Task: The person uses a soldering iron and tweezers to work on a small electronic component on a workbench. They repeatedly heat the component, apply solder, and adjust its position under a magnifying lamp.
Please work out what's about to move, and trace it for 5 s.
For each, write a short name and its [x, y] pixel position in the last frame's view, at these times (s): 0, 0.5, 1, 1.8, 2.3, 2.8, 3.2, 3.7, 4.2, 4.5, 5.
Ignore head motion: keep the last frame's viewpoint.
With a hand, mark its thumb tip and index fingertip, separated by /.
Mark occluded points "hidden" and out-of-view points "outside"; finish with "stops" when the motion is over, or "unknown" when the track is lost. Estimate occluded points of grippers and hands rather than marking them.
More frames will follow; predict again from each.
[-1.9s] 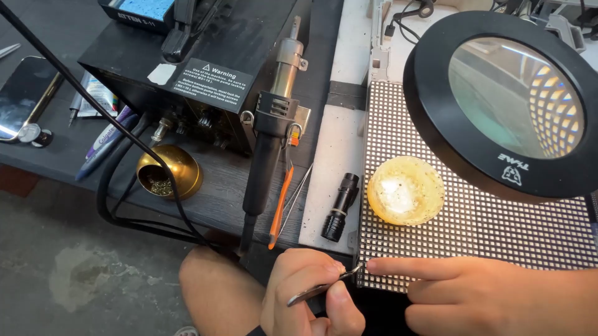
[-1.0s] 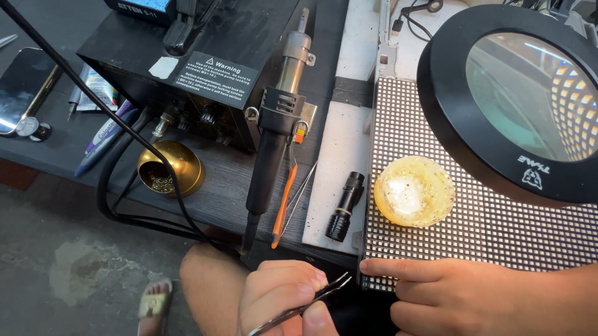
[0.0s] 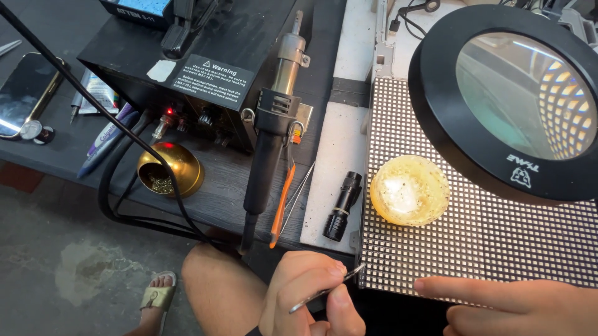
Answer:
curved metal tweezers: [325, 289] [333, 294] [335, 299] [323, 308] [328, 302] [338, 310] outside [353, 287] [352, 283] [347, 286] [319, 304]
left hand: [334, 281]/[337, 273] [337, 283]/[344, 279] [343, 288]/[347, 282] [332, 302]/[335, 294] [335, 297]/[337, 288] [345, 307]/[347, 302] [360, 324]/[360, 305] [347, 305]/[348, 309] [348, 303]/[355, 298] [346, 306]/[349, 298] [318, 310]/[317, 306]
right hand: outside/[446, 330] [448, 329]/[453, 317] [433, 334]/[418, 322] [429, 303]/[412, 304] outside/[426, 313] outside/[422, 310] outside/[416, 302] [443, 333]/[437, 323] outside/[400, 294] outside/[399, 294] outside/[402, 303]

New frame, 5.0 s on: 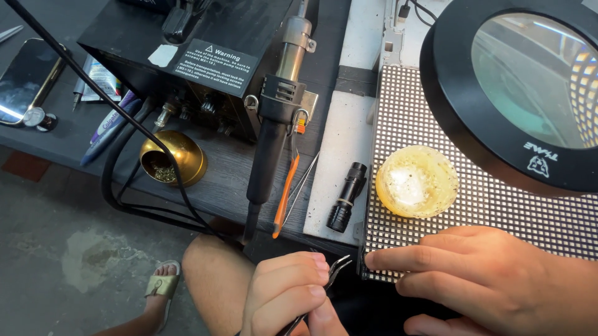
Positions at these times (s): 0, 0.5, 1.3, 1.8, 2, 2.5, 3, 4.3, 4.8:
curved metal tweezers: [320, 291] [328, 294] [351, 283] [398, 284] [433, 280] [441, 276] [438, 278] [337, 286] [305, 295]
round yellow flux tub: [417, 182] [417, 182] [417, 182] [431, 234] [444, 245] [443, 246] [435, 246] [410, 200] [410, 200]
left hand: [319, 297]/[318, 293] [333, 293]/[336, 289] [347, 303]/[345, 294] [391, 322]/[384, 310] [428, 307]/[428, 293] [441, 315]/[439, 291] [427, 306]/[432, 297] [341, 297]/[344, 287] [300, 307]/[302, 299]
right hand: [411, 331]/[405, 292] [422, 327]/[419, 286] [425, 285]/[449, 206] [442, 282]/[445, 211] [476, 291]/[451, 231] [476, 294]/[453, 237] [472, 295]/[452, 238] [418, 323]/[383, 285] [413, 324]/[377, 278]

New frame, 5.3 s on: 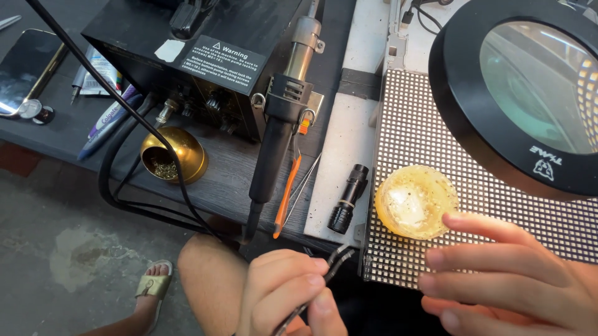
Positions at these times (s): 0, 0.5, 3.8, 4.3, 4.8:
curved metal tweezers: [313, 291] [306, 229] hidden [347, 188] [347, 188]
left hand: [317, 291]/[316, 284] [323, 225]/[312, 223] unknown
right hand: [436, 318]/[440, 316] outside/[477, 325] unknown

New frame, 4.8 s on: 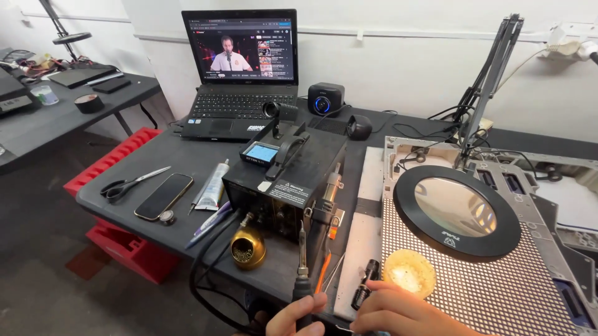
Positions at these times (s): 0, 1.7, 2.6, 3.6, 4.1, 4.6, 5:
soldering iron: [303, 285] [313, 278] [312, 289] [309, 282] [315, 309] [325, 308] [333, 307]
blue solder wire spool: hidden hidden hidden [415, 312] [408, 287] [412, 288] [425, 304]
left hand: outside/[315, 311] [346, 306]/[342, 293] [345, 308]/[346, 317] [364, 319]/[364, 320] [280, 323]/[270, 317] unknown
right hand: outside [381, 315]/[384, 319] [391, 326]/[387, 322] [392, 311]/[385, 307] [382, 290]/[385, 286] [392, 289]/[398, 289] [404, 303]/[412, 301]

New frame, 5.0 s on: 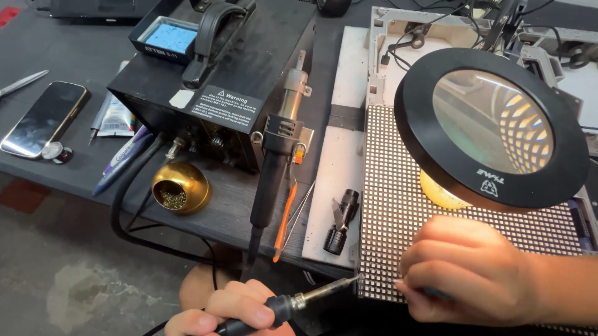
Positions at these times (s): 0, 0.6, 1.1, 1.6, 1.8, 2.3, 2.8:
soldering iron: [285, 306] [307, 291] stops
left hand: [262, 332]/[211, 320] [232, 309]/[240, 289] [236, 296]/[240, 282] [241, 292]/[241, 280] [236, 293]/[241, 282] [239, 292]/[242, 283] [240, 291]/[242, 283]
right hand: [399, 289]/[412, 283] [407, 283]/[426, 283] [411, 283]/[430, 283] [412, 285]/[432, 282] [412, 284]/[430, 283] stops

